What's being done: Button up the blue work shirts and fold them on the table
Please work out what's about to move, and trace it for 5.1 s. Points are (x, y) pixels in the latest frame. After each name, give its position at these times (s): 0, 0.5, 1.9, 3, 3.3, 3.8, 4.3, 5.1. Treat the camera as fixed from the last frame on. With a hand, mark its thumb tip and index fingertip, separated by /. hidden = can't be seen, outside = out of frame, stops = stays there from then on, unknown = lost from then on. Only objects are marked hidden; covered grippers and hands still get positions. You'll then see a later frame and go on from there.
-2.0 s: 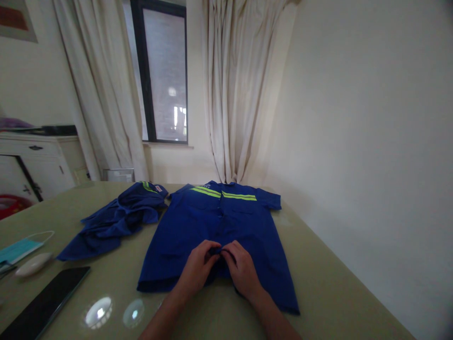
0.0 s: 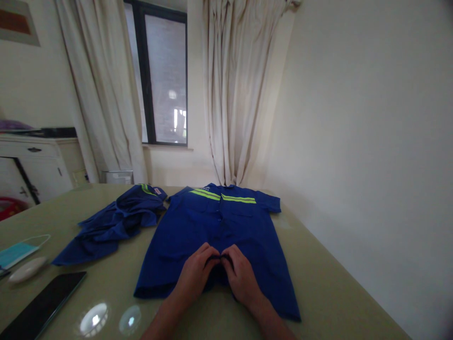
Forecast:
blue work shirt with neon stripes: (219, 235) (219, 235) (222, 241) (221, 247) stops
left hand: (217, 258)/(222, 260) (218, 257)/(216, 262) (216, 261)/(220, 249) (215, 259)/(219, 261) (216, 260)/(219, 261) (215, 257)/(219, 258) (216, 254)/(222, 255) (218, 254)/(224, 254)
right hand: (224, 258)/(221, 260) (222, 257)/(219, 261) (233, 253)/(230, 246) (229, 266)/(225, 263) (230, 259)/(225, 255) (229, 263)/(221, 257) (229, 264)/(221, 256) (225, 253)/(222, 255)

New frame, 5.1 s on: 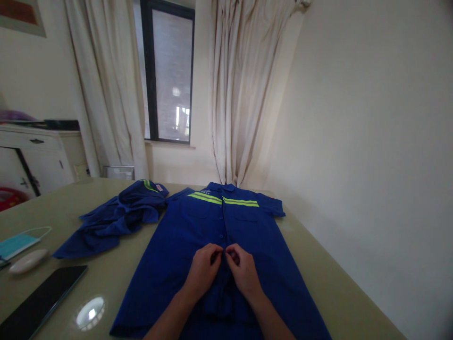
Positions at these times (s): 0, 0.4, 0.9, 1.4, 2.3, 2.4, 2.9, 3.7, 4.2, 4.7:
left hand: (220, 253)/(226, 253) (222, 250)/(224, 256) (220, 255)/(227, 253) (197, 307)/(203, 270) (199, 305)/(199, 295) (200, 310)/(199, 293) (195, 303)/(198, 303) (206, 296)/(209, 298) (224, 295)/(219, 268) (216, 299)/(224, 286)
right hand: (226, 253)/(224, 254) (227, 254)/(225, 257) (228, 250)/(227, 256) (244, 266)/(241, 267) (252, 301)/(245, 302) (254, 297)/(248, 298) (281, 301)/(264, 296) (261, 289)/(262, 284) (226, 254)/(225, 244) (230, 254)/(229, 251)

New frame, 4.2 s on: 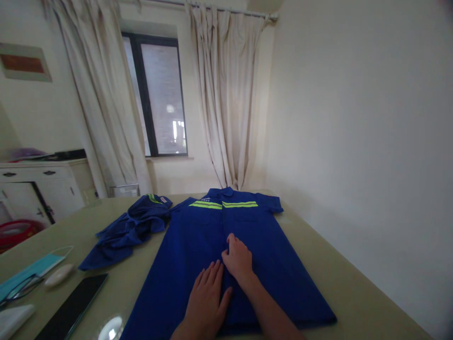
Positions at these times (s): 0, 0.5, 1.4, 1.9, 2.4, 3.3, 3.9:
left hand: (230, 286)/(224, 264) (223, 291)/(230, 280) (224, 250)/(228, 251) (223, 250)/(230, 249) (223, 249)/(230, 249) (227, 244)/(230, 246) (225, 243)/(228, 247)

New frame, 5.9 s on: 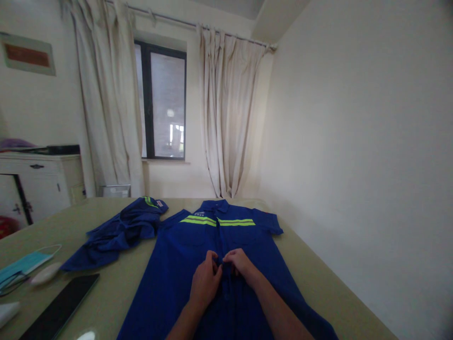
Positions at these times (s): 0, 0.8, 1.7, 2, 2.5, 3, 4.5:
left hand: (218, 266)/(219, 261) (214, 280)/(216, 262) (218, 252)/(221, 253) (219, 248)/(223, 251) (218, 253)/(222, 249) (220, 251)/(225, 251) (220, 247)/(222, 250)
right hand: (224, 260)/(223, 263) (219, 256)/(223, 254) (225, 254)/(226, 254) (228, 251)/(226, 255) (226, 245)/(225, 249) (225, 251)/(223, 252) (223, 249)/(222, 250)

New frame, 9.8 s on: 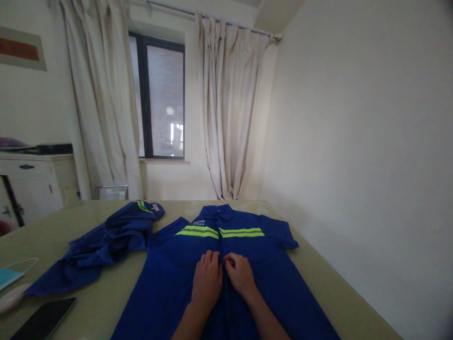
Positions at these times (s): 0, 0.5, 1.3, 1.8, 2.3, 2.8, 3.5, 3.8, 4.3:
blue work shirt with neon stripes: (222, 278) (220, 283) (222, 284) stops
left hand: (217, 263)/(221, 255) (217, 275)/(217, 257) (211, 260)/(213, 259) (217, 260)/(223, 257) stops

